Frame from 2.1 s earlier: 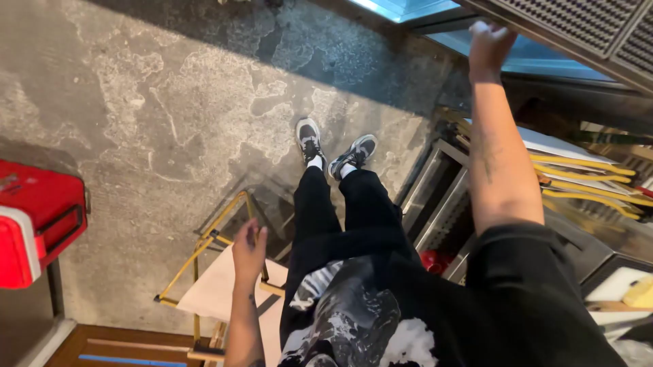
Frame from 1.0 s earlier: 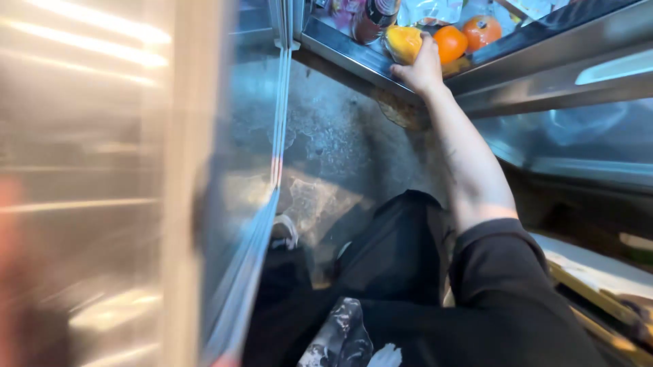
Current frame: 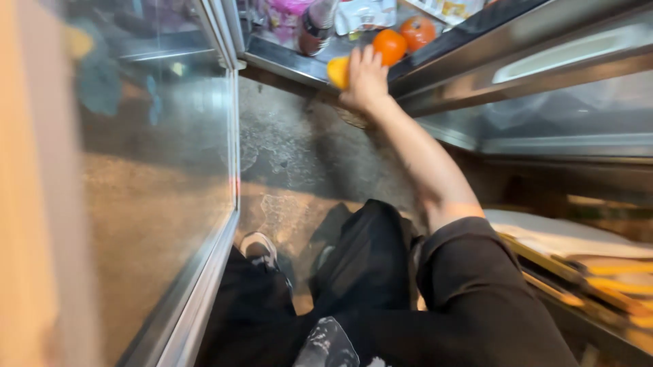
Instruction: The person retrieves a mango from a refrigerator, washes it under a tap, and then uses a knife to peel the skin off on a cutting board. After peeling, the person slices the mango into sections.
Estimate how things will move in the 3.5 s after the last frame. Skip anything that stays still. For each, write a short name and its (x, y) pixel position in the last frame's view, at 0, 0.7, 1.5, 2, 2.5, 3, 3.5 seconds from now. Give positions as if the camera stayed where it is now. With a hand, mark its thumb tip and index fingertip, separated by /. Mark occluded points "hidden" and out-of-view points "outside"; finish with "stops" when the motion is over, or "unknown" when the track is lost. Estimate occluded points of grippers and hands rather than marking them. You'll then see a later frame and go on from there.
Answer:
yellow mango half: (341, 71) outside outside hidden hidden hidden hidden
glass refrigerator door: (143, 178) (270, 184) (340, 121) (333, 66) (333, 66) hidden hidden
clear plastic wrap: (340, 73) outside outside hidden hidden hidden hidden
left hand: (166, 345)/(94, 232) (368, 296)/(264, 223) (481, 146)/(406, 139) outside/(240, 298) unknown
right hand: (344, 97)/(357, 52) outside/(489, 337) outside unknown

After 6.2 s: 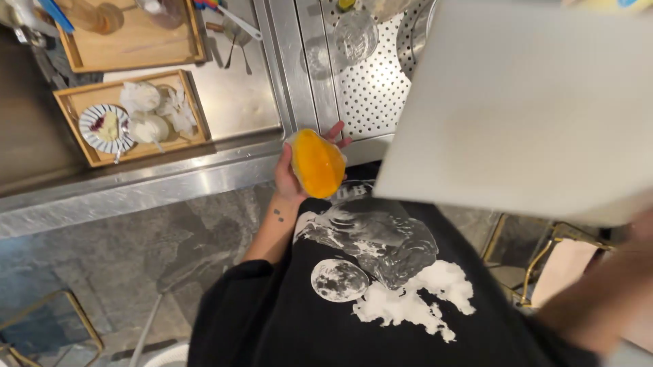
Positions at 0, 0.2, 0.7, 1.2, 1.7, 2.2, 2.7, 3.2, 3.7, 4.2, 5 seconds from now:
yellow mango half: (318, 163) (312, 185) (299, 182) (314, 159) (335, 158) (399, 152) (423, 170) (430, 178) (407, 166) (395, 139) (388, 165)
clear plastic wrap: (316, 163) (311, 185) (298, 182) (313, 159) (334, 160) (397, 152) (420, 173) (423, 181) (406, 155) (441, 146) (394, 145)
white cutting board: (531, 112) (459, 165) (378, 153) (382, 123) (401, 105) (416, 113) stops
left hand: (278, 140)/(311, 132) (281, 154)/(309, 152) (279, 164)/(300, 159) (292, 141)/(308, 132) (303, 146)/(324, 131) (374, 132)/(385, 132) (419, 145)/(420, 148) (423, 175)/(393, 155) (401, 131)/(403, 132) (426, 159)/(433, 146) (367, 153)/(383, 142)
right hand: (609, 180)/(619, 174) (538, 188)/(542, 191) (440, 150)/(441, 150) (450, 113)/(453, 114) (461, 92)/(466, 94) (394, 187)/(416, 126) (423, 196)/(403, 167) (432, 202)/(404, 171) (404, 196)/(402, 149) (393, 176)/(408, 140) (403, 151)/(406, 140)

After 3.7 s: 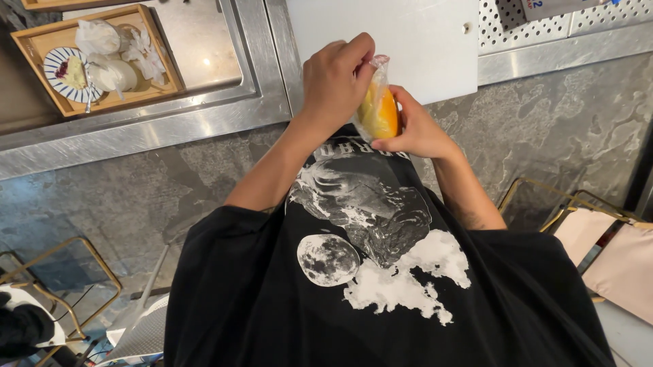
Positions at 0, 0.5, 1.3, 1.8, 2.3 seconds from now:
yellow mango half: (380, 110) (368, 78) (358, 109) (324, 83) (261, 80)
clear plastic wrap: (374, 96) (417, 85) (363, 83) (361, 92) (408, 37)
left hand: (365, 63)/(365, 63) (394, 98)/(403, 82) (330, 94)/(356, 83) (289, 77)/(319, 67) (222, 83)/(254, 54)
right hand: (372, 145)/(376, 90) (364, 123)/(384, 80) (375, 92)/(379, 78) (402, 100)/(402, 98) (461, 30)/(460, 44)

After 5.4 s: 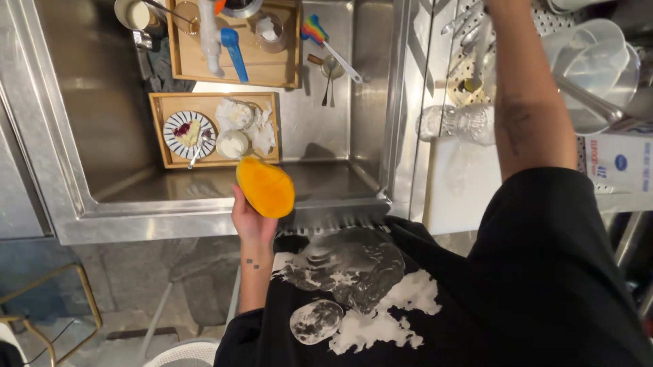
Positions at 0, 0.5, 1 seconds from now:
yellow mango half: (265, 187) (279, 216) (231, 170)
left hand: (233, 182)/(253, 169) (248, 218)/(265, 200) (203, 172)/(221, 155)

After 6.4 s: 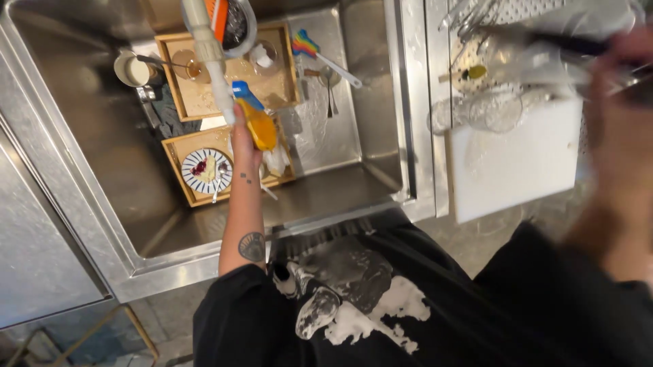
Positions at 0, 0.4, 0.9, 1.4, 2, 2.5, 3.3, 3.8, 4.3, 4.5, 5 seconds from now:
yellow mango half: (258, 125) (254, 126) (254, 126) (254, 125) (256, 125) (253, 123) (257, 151) (295, 163) (425, 183) (443, 194) (453, 194)
black-handled kitchen knife: (556, 43) (454, 116) (446, 108) (447, 103) (447, 181) (333, 119) (315, 114) (443, 162) (493, 177) (489, 167) (544, 131)
black-handled kitchen knife: (551, 41) (452, 111) (432, 111) (433, 112) (433, 112) (433, 112) (433, 112) (433, 112) (433, 112) (433, 112) hidden
left hand: (236, 103)/(248, 105) (234, 101)/(249, 105) (233, 101)/(246, 103) (232, 102)/(246, 103) (232, 103)/(248, 97) (229, 108)/(248, 99) (232, 141)/(256, 132) (285, 157)/(293, 148) (414, 180)/(418, 170) (433, 193)/(434, 180) (445, 195)/(443, 180)
right hand: (575, 95)/(581, 71) (463, 141)/(468, 142) (440, 130)/(444, 119) (433, 130)/(442, 117) (443, 140)/(439, 137) (310, 113)/(310, 109) (292, 92)/(274, 100) (506, 183)/(488, 172) (502, 200)/(498, 193) (504, 180)/(496, 185) (557, 139)/(542, 148)

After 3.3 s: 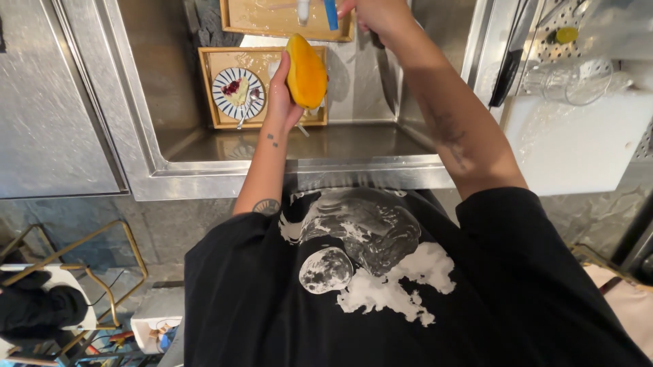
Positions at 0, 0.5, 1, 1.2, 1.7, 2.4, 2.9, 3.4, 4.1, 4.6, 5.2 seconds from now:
yellow mango half: (306, 72) (344, 94) (472, 149) (488, 163) (494, 168) (576, 163) (577, 167) (590, 176) stops
black-handled kitchen knife: (380, 43) (503, 127) (537, 162) (536, 150) (607, 124) (596, 187) (573, 204) (579, 208) stops
left hand: (285, 52)/(309, 51) (338, 83)/(345, 78) (464, 140)/(468, 133) (481, 158)/(483, 147) (489, 166)/(488, 151) (582, 158)/(569, 144) (601, 159)/(571, 150) (619, 170)/(588, 152) (602, 168)/(584, 152) stops
right hand: (361, 11)/(340, 15) (569, 159)/(548, 147) (538, 188)/(536, 180) (548, 167)/(536, 171) (619, 136)/(596, 144) (595, 203)/(603, 201) (585, 216)/(599, 206) (595, 220)/(610, 208) (597, 221)/(612, 210) stops

